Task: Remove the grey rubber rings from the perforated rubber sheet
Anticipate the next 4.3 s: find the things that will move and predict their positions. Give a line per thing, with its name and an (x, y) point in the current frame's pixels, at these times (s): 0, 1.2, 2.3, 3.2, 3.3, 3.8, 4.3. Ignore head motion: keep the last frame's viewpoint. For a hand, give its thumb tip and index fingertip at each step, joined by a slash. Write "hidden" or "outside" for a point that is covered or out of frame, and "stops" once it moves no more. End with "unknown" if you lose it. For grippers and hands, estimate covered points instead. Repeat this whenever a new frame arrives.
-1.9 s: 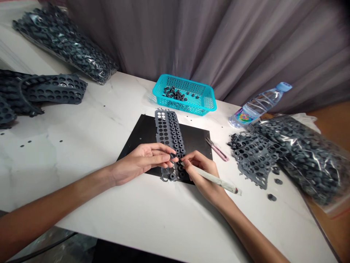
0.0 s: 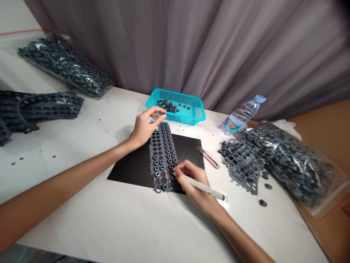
white pen-style craft knife: (201, 186) (192, 188) (190, 189) (189, 194) (191, 194) (191, 188) (191, 188)
left hand: (166, 115)/(165, 113) (155, 177)/(156, 175) (155, 177)/(157, 175) (155, 169)/(158, 174) (155, 171)/(158, 176) (156, 178)/(159, 175) (157, 178)/(160, 175)
right hand: (176, 172)/(176, 175) (166, 177)/(167, 182) stops

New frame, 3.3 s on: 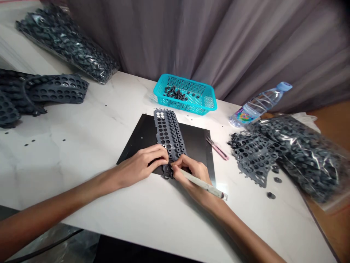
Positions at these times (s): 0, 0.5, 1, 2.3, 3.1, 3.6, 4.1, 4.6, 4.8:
white pen-style craft knife: (200, 183) (200, 178) (200, 178) (202, 177) (201, 180) (201, 181) (198, 195) (209, 184) (213, 184)
left hand: (164, 159)/(167, 164) (165, 165)/(168, 163) (165, 165)/(168, 163) (165, 167)/(169, 166) (165, 167)/(170, 165) (166, 166)/(169, 165) (165, 169)/(168, 178) (166, 164)/(165, 163) (165, 165)/(166, 165)
right hand: (174, 167)/(176, 173) (175, 166)/(175, 171) (174, 167)/(175, 171) (177, 169)/(178, 174) (176, 171)/(177, 174) (177, 171)/(177, 175) (176, 173)/(177, 178) (179, 169)/(180, 174) (183, 163)/(183, 169)

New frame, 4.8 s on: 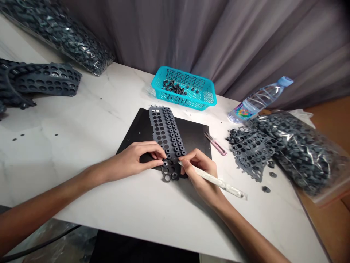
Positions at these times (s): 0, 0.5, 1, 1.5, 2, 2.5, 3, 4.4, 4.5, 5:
white pen-style craft knife: (212, 179) (210, 171) (206, 170) (205, 169) (205, 170) (204, 174) (214, 171) (204, 167) (204, 167) (203, 174)
small grey rubber ring: hidden hidden hidden hidden hidden hidden hidden (172, 156) (173, 156) (166, 140)
left hand: (164, 161)/(165, 160) (164, 164)/(170, 162) (169, 157)/(173, 156) (169, 156)/(171, 155) (170, 157)/(172, 155) (170, 159)/(171, 164) (169, 159)/(170, 159) (167, 157)/(172, 159) (169, 156)/(172, 158) (163, 142)/(165, 143)

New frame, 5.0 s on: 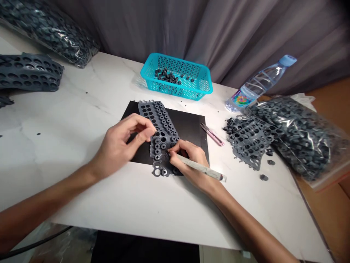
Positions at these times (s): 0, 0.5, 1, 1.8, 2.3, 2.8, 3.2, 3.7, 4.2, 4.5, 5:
white pen-style craft knife: (198, 167) (211, 159) (209, 160) (207, 160) (206, 160) (203, 163) (204, 162) (199, 147) (195, 153) stops
small grey rubber ring: (155, 133) (159, 148) (160, 151) (163, 148) hidden hidden hidden hidden hidden hidden hidden
left hand: (153, 136)/(155, 137) (159, 142)/(165, 146) (160, 146)/(170, 147) (161, 147)/(170, 145) (179, 86)/(178, 85) (159, 107)/(155, 102) (158, 108)/(157, 110) (161, 145)/(163, 145) (158, 145)/(158, 145) stops
right hand: (173, 154)/(174, 158) (181, 142)/(180, 147) (180, 143)/(179, 149) (179, 144)/(179, 149) (178, 144)/(179, 152) (177, 144)/(176, 154) (177, 153)/(175, 152) (174, 144)/(174, 144) (171, 149)/(171, 150) stops

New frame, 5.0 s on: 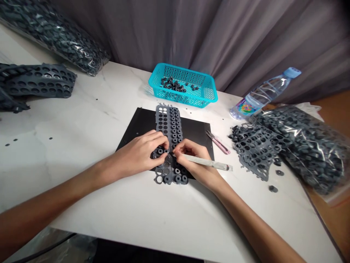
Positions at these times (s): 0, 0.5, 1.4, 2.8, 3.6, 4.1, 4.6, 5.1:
white pen-style craft knife: (202, 161) (202, 161) (201, 164) (195, 185) (200, 168) (198, 170) (199, 171) (199, 174)
left hand: (166, 151)/(166, 152) (166, 151)/(165, 151) (166, 153)/(167, 154) (166, 150)/(170, 149) (161, 155)/(163, 155) (161, 154)/(163, 157) stops
right hand: (177, 155)/(177, 156) (178, 155)/(178, 156) (176, 155)/(177, 159) (186, 151)/(177, 154) (172, 155)/(174, 158) (173, 158)/(173, 160) (173, 159)/(174, 162) (174, 160)/(174, 164)

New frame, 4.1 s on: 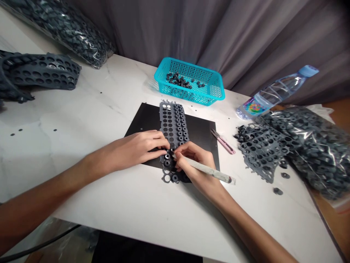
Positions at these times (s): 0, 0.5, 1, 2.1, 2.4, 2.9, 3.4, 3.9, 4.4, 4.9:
white pen-style craft knife: (203, 168) (204, 170) (204, 173) (203, 173) (200, 176) (212, 175) (207, 176) (206, 181) (220, 177) (230, 169)
small grey rubber ring: hidden hidden hidden hidden hidden hidden (171, 154) (174, 153) (173, 138) (174, 147)
left hand: (165, 151)/(167, 154) (164, 150)/(166, 156) (165, 150)/(166, 156) (166, 149)/(169, 152) (170, 141)/(167, 144) (168, 152)/(168, 153) (168, 154)/(170, 155) (170, 155)/(172, 159) (172, 137)/(172, 136) (174, 145)/(180, 145)
right hand: (177, 155)/(177, 157) (178, 156)/(178, 159) (178, 157)/(178, 161) (178, 157)/(177, 161) (176, 157)/(178, 162) (182, 159)/(183, 160) (180, 161)/(181, 163) (179, 161)/(179, 166) (188, 154)/(188, 158) (202, 143)/(201, 147)

